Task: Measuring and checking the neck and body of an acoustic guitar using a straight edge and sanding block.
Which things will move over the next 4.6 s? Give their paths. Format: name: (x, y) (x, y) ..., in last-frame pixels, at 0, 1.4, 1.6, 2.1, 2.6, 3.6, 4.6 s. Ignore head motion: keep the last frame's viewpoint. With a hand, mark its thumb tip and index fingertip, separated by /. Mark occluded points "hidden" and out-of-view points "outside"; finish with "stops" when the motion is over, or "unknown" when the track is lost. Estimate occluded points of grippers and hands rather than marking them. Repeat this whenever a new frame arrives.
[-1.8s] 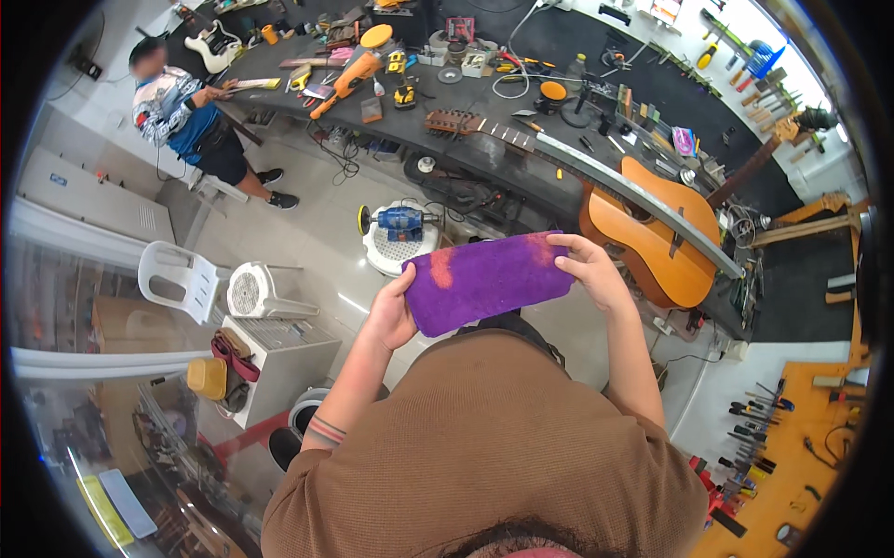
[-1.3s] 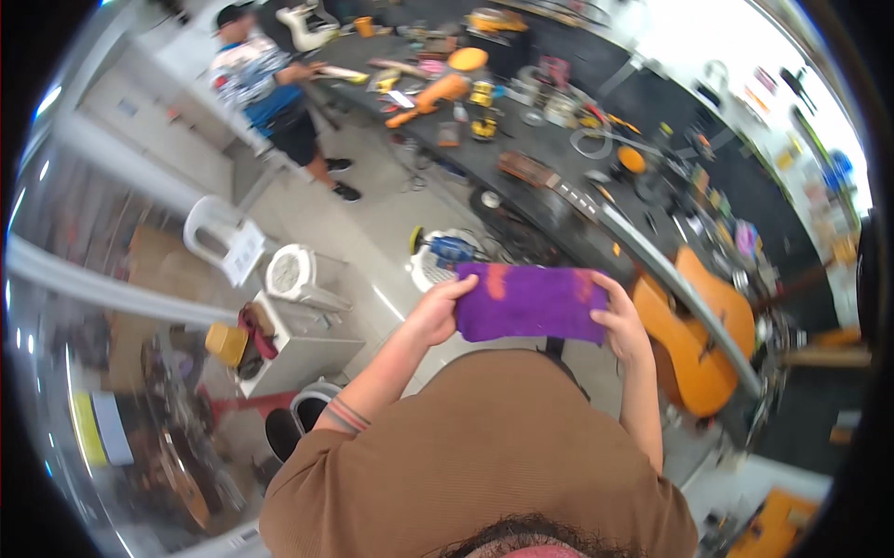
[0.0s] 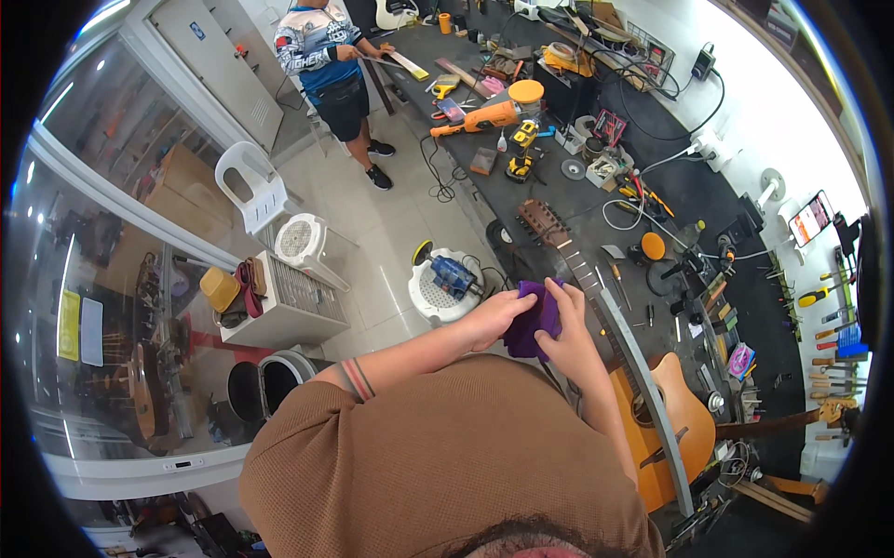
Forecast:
purple cloth: (532, 321) (517, 326) (523, 308) (435, 93) (539, 321) (488, 350) (555, 327)
left hand: (536, 291)/(547, 297) (528, 294)/(541, 299) (524, 290)/(532, 285) (439, 75)/(438, 77) (545, 292)/(560, 293) (484, 327)/(503, 322) (559, 299)/(567, 302)
right hand: (544, 331)/(551, 278) (521, 333)/(524, 278) (521, 330)/(539, 271) (532, 340)/(552, 289) (568, 312)/(568, 300) (504, 338)/(501, 337) (579, 340)/(578, 308)

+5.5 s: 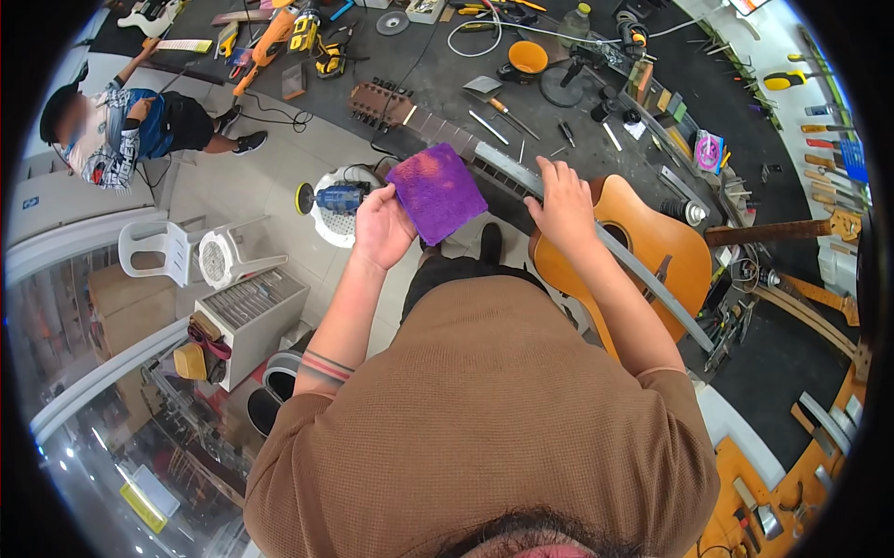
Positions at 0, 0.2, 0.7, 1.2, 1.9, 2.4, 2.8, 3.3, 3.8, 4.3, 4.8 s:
purple cloth: (437, 194) (429, 197) (440, 196) (519, 170) (540, 203) (503, 184) (513, 194) (513, 194) (512, 194) (518, 197) (523, 198)
long metal straight edge: (610, 240) (609, 238) (610, 230) (618, 213) (622, 221) (610, 227) (610, 236) (616, 250) (622, 252) stops
left hand: (391, 178)/(420, 167) (394, 183)/(414, 170) (433, 171)/(438, 163) (535, 181)/(523, 163) (534, 162)/(540, 160) (464, 135)/(461, 119) (482, 156)/(503, 132) (504, 180)/(522, 169) stops
right hand: (536, 196)/(544, 160) (546, 203)/(555, 180) (549, 202)/(565, 192) (573, 199)/(592, 188) (583, 202)/(603, 194) (557, 203)/(574, 194) (553, 205)/(567, 193) (575, 189)/(582, 189) (570, 199)/(576, 189) (578, 204)/(574, 182) (587, 211)/(588, 189)

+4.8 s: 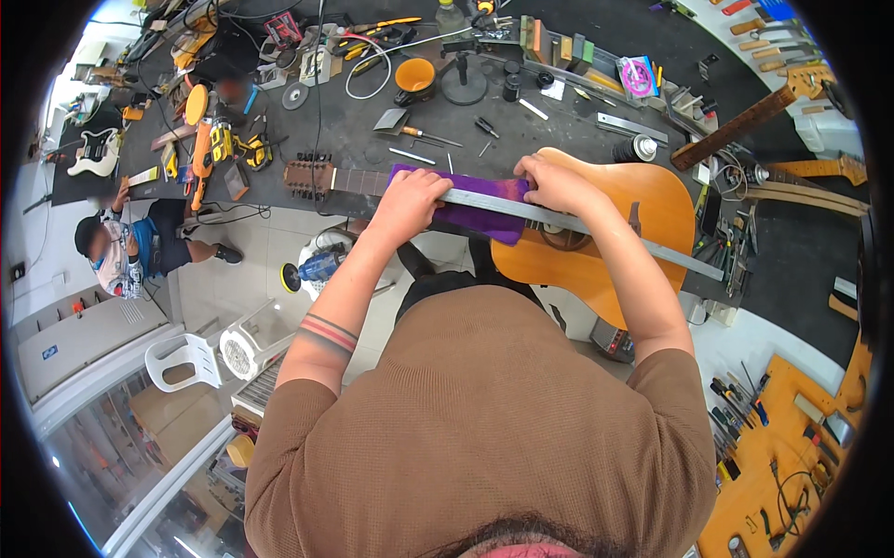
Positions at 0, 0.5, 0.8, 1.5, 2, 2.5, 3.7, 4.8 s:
long metal straight edge: (580, 226) (581, 226) (585, 227) (582, 224) (585, 227) (586, 228) (585, 199) (585, 199)
left hand: (436, 200)/(449, 184) (438, 200)/(448, 182) (434, 200)/(445, 181) (435, 199)/(443, 182) (434, 198)/(443, 181) (433, 198)/(443, 179) (429, 437)/(424, 433) (364, 459)/(362, 455)
right hand: (530, 195)/(523, 173) (676, 269)/(670, 239) (672, 263)/(673, 246) (671, 260)/(674, 249) (671, 262)/(675, 251) (669, 262)/(674, 250) (442, 326)/(434, 327) (128, 313)/(137, 313)

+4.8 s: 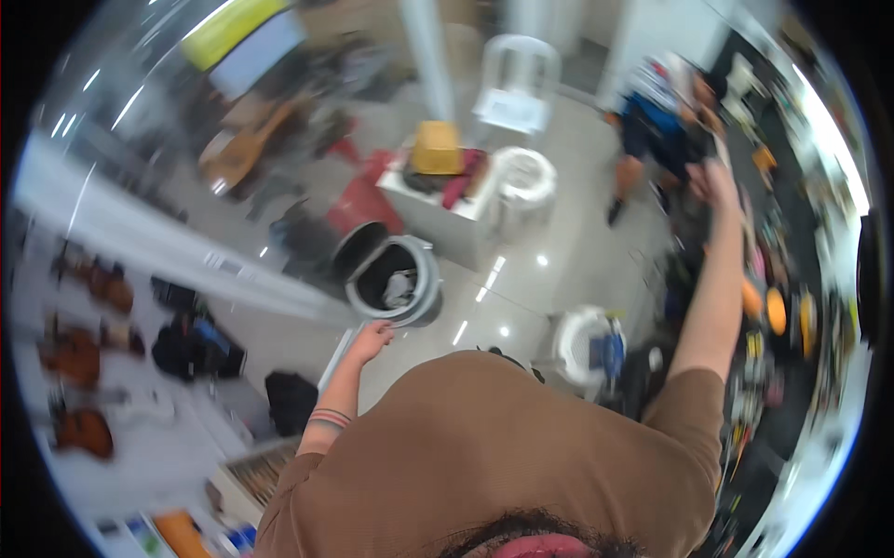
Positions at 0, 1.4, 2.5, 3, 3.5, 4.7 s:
left hand: (399, 328)/(398, 319) (445, 538)/(444, 538) (450, 386)/(451, 383) (522, 364)/(525, 361) (535, 336)/(535, 333) (558, 261)/(557, 261)
right hand: (715, 164)/(707, 172) (371, 449)/(373, 446) (455, 524)/(463, 518) (505, 488)/(510, 480) (539, 464)/(538, 461) (555, 404)/(552, 404)

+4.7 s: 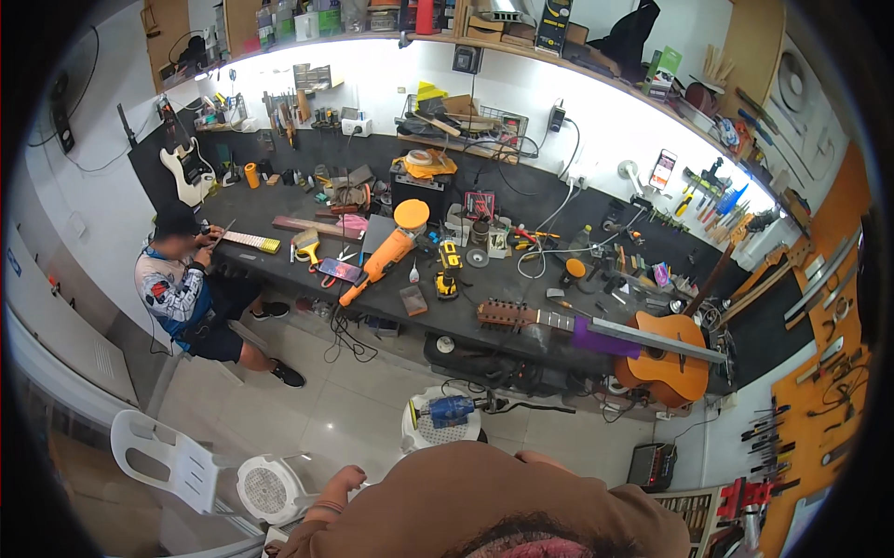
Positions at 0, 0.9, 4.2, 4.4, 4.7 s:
silver metal sanding block: hidden hidden hidden (583, 82) (566, 285)
left hand: (367, 473)/(365, 471) (366, 477)/(364, 472) (425, 358)/(425, 344) (473, 302)/(485, 303) (524, 257)/(571, 278)

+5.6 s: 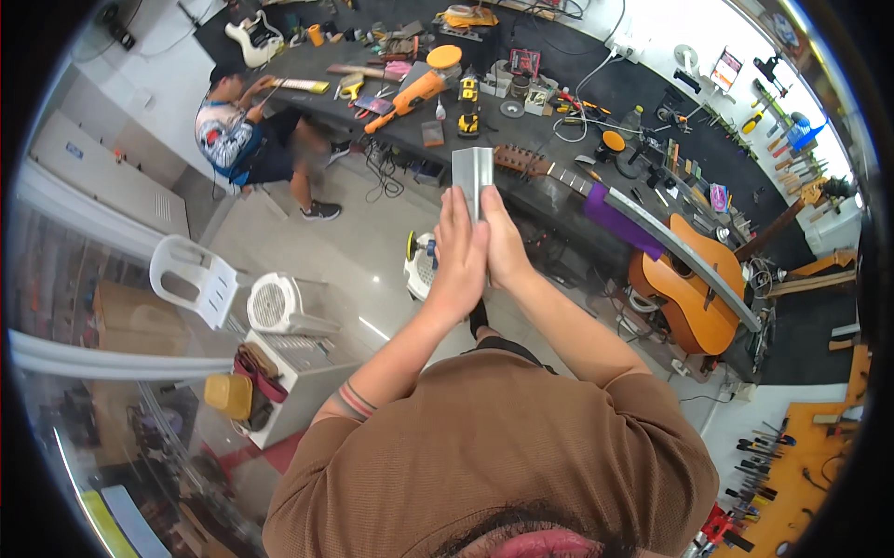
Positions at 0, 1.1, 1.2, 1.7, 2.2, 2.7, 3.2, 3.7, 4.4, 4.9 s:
long metal straight edge: (690, 255) (690, 255) (690, 255) (690, 255) (690, 255) (690, 255) (679, 272) (674, 280) (676, 278) (678, 273)
silver metal sanding block: (475, 195) (544, 286) (568, 277) (514, 270) (499, 286) (535, 263) (555, 196) (572, 169) (583, 178) (625, 210)
left hand: (485, 224)/(456, 187) (544, 215)/(513, 176) (576, 259)/(551, 208) (527, 205)/(485, 172) (410, 181)/(400, 169) (519, 242)/(553, 251) (562, 207)/(547, 195) (562, 180)/(567, 154) (571, 186)/(585, 164) (610, 220)/(629, 195)
right hand: (497, 188)/(465, 183) (564, 252)/(522, 259) (566, 248)/(526, 255) (529, 244)/(494, 252) (510, 253)/(469, 270) (554, 242)/(546, 241) (650, 241)/(656, 217) (653, 246)/(657, 235) (664, 243)/(667, 234) (671, 239)/(674, 229)

